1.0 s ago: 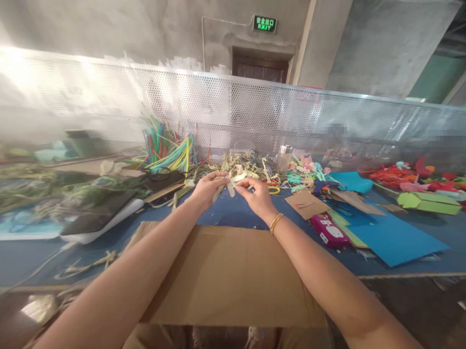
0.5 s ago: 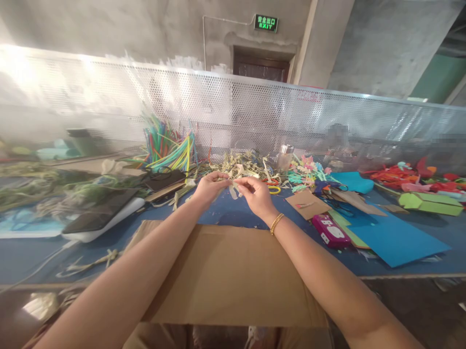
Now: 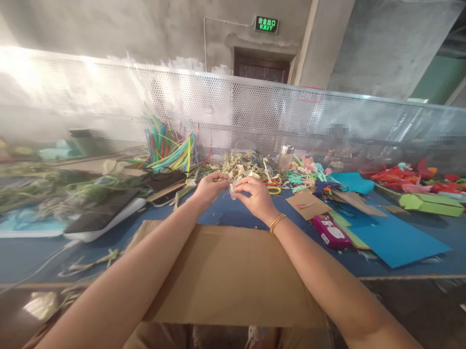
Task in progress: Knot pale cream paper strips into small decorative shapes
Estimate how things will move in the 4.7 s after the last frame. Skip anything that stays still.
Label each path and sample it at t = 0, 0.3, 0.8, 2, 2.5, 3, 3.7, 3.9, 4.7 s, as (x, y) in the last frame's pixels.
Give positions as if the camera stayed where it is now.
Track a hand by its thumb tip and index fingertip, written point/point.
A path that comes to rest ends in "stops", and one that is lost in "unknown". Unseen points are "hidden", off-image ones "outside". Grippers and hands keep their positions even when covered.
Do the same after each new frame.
pale cream paper strip knot: (232, 185) (235, 185) (238, 189) (241, 191) (232, 188) (233, 189) (239, 188) (239, 190) (242, 194)
left hand: (233, 184)/(229, 181) (236, 185)/(232, 182) (238, 188)/(237, 185) (240, 192)/(237, 190) (235, 184)/(229, 180) (235, 185)/(230, 181) (239, 186)/(233, 183) (238, 188)/(236, 185) (240, 195)/(241, 192)
right hand: (233, 194)/(233, 193) (238, 186)/(237, 191) (241, 188)/(239, 195) (242, 186)/(244, 188) (237, 196)/(231, 193) (239, 195)/(233, 192) (239, 187)/(241, 191) (240, 189)/(243, 193) (240, 191)/(243, 190)

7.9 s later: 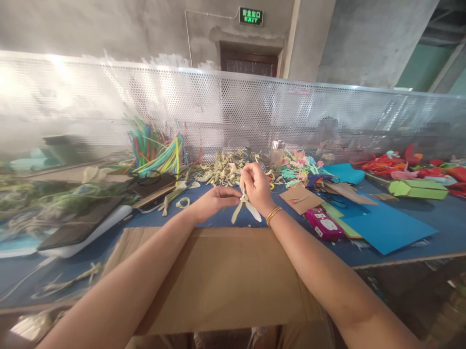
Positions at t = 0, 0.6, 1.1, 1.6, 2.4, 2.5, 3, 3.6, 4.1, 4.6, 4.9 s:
pale cream paper strip knot: (244, 198) (244, 198) (244, 196) (228, 180) (221, 175) (222, 174) (222, 175) (223, 177) (230, 182) (231, 188) (233, 184)
left hand: (241, 202)/(244, 202) (244, 200)/(245, 202) (246, 197)/(243, 203) (232, 182)/(230, 185) (224, 175)/(222, 181) (224, 175)/(222, 179) (224, 175)/(223, 180) (225, 176)/(224, 180) (230, 180)/(231, 188) (235, 189)/(237, 193) (234, 187)/(235, 186)
right hand: (244, 171)/(243, 175) (244, 172)/(244, 174) (247, 169)/(248, 166) (249, 166)/(250, 177) (238, 175)/(242, 176) (233, 179)/(240, 183) (224, 189)/(225, 202) (238, 174)/(235, 192) (235, 176)/(238, 183) (237, 176)/(240, 183) (242, 170)/(244, 177)

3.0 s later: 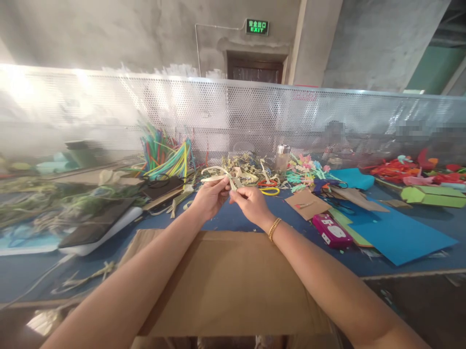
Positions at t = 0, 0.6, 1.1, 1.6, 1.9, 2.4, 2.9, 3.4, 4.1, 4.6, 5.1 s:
pale cream paper strip knot: (229, 179) (230, 181) (236, 186) (238, 192) (240, 188) (240, 197) (243, 198) (244, 193) (237, 186) stops
left hand: (231, 179)/(230, 184) (232, 180)/(231, 184) (237, 184)/(237, 192) (242, 193)/(243, 197) (241, 191)/(242, 190) (245, 196)/(244, 200) (246, 202)/(242, 203) (244, 195)/(246, 196) (238, 187)/(236, 189) (236, 186)/(234, 185) (235, 185)/(233, 185)
right hand: (231, 193)/(232, 206) (244, 179)/(241, 196) (242, 181)/(244, 188) (244, 180)/(246, 187) (248, 175)/(250, 181) (237, 185)/(239, 193) (242, 183)/(244, 186) (247, 176)/(245, 176) (241, 185)/(244, 191) (241, 184)/(244, 187) (236, 192)/(240, 197)

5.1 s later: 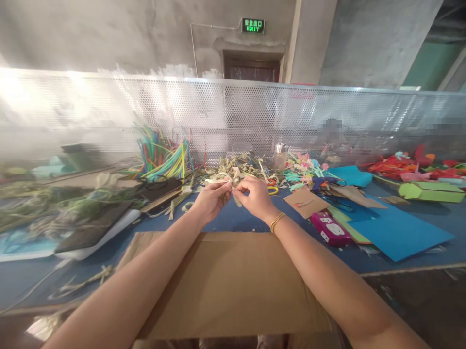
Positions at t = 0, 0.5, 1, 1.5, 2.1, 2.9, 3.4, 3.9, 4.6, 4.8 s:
pale cream paper strip knot: (232, 186) (233, 183) (238, 189) (239, 191) (232, 196) (230, 193) (234, 187) stops
left hand: (233, 185)/(231, 185) (234, 186)/(232, 183) (239, 192)/(238, 192) (241, 194)/(239, 193) (236, 189)/(234, 190) (236, 190)/(233, 194) (235, 192)/(235, 187) (236, 190)/(236, 191) (235, 186)/(233, 190) (238, 190)/(236, 190)
right hand: (234, 192)/(238, 197) (237, 188)/(237, 188) (240, 181)/(240, 187) (238, 183)/(240, 188) (233, 191)/(239, 199) (240, 189)/(242, 197) (244, 181)/(244, 188) (240, 185)/(240, 190) (236, 186)/(236, 186) (235, 192)/(234, 186)

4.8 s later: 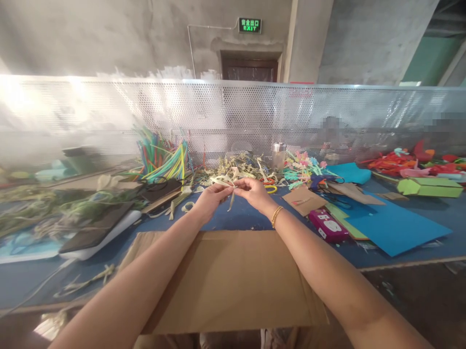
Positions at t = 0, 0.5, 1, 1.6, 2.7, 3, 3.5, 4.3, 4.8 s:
left hand: (235, 189)/(234, 190) (234, 190)/(233, 188) (236, 191)/(234, 189) (238, 197)/(236, 193) (233, 188)/(234, 192) (231, 186)/(233, 190) (236, 192)/(233, 196) (225, 184)/(229, 184) (229, 186)/(230, 183)
right hand: (233, 191)/(232, 186) (235, 188)/(232, 187) (236, 189)/(234, 185) (234, 190)/(237, 188) (237, 185)/(245, 190) (236, 185)/(243, 190) (237, 185)/(243, 190) (237, 184)/(242, 189) (227, 201)/(239, 192)

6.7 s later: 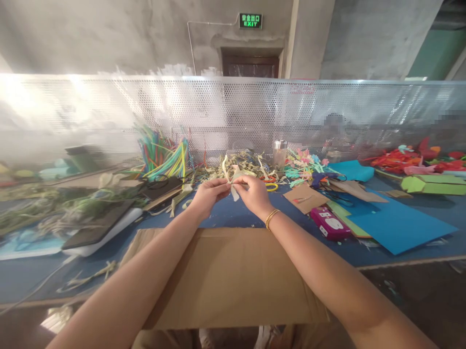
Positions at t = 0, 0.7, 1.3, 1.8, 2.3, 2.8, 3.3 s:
right hand: (235, 185)/(234, 185) (233, 184)/(235, 188) (234, 185)/(240, 175) (232, 187)/(235, 190) (244, 181)/(233, 176) (233, 187)/(229, 185) (232, 189)/(230, 188)

